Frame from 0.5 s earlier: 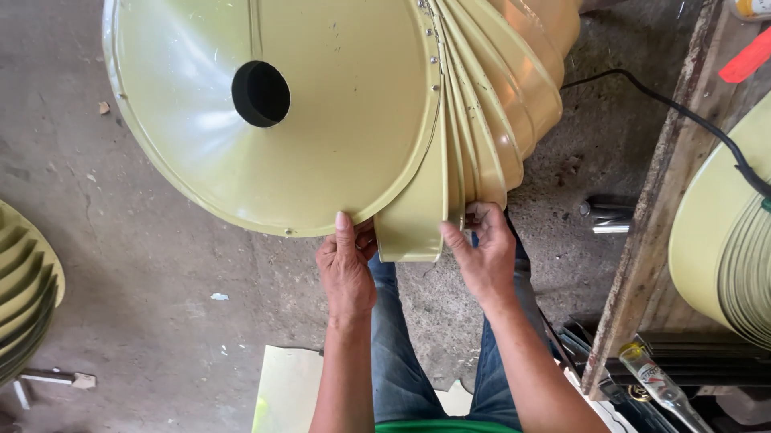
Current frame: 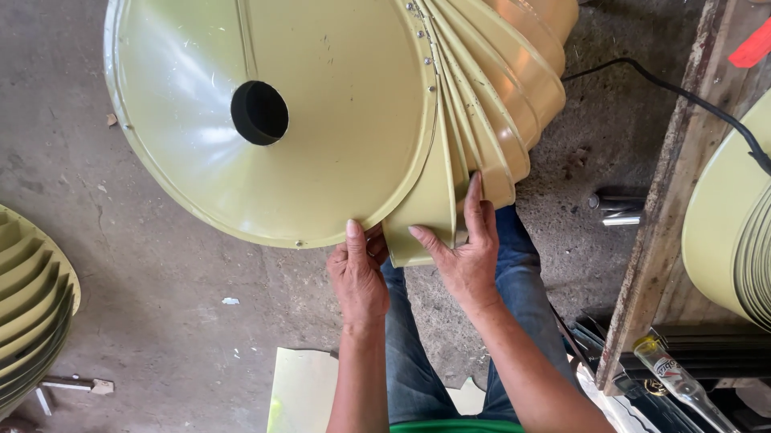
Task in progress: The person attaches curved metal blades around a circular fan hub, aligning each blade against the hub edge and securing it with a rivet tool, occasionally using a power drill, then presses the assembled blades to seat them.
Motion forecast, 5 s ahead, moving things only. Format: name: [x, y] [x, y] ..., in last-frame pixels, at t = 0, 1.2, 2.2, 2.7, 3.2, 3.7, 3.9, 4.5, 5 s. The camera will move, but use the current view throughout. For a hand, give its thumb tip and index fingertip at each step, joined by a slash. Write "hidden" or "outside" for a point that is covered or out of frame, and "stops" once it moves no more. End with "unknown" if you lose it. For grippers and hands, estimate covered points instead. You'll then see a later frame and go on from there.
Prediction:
yellow-green fan hub with curved blades: [328, 114] [335, 115] [338, 108] [306, 104] [302, 89] [298, 74] [297, 75] [300, 85] [296, 88]
left hand: [349, 225]/[375, 222] [352, 228]/[381, 224] [350, 225]/[382, 224] [347, 215]/[374, 205] [352, 205]/[382, 196] [350, 191]/[381, 180] stops
right hand: [413, 230]/[479, 174] [418, 231]/[477, 177] [491, 144]/[501, 137] [461, 88]/[477, 85] [423, 103]/[428, 47] [448, 85]/[412, 64] [449, 96]/[416, 77] [415, 170]/[382, 145] [395, 199]/[366, 174]

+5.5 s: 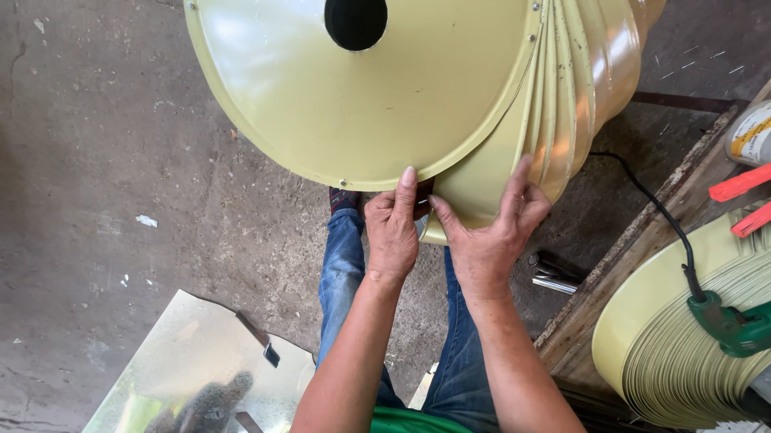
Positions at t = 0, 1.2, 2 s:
yellow-green fan hub with curved blades: [412, 60] [418, 69] [490, 69]
left hand: [407, 174]/[432, 185] [414, 184]/[435, 187] [513, 97]/[506, 49]
right hand: [431, 206]/[522, 157] [496, 211]/[573, 184] [471, 167]/[567, 141]

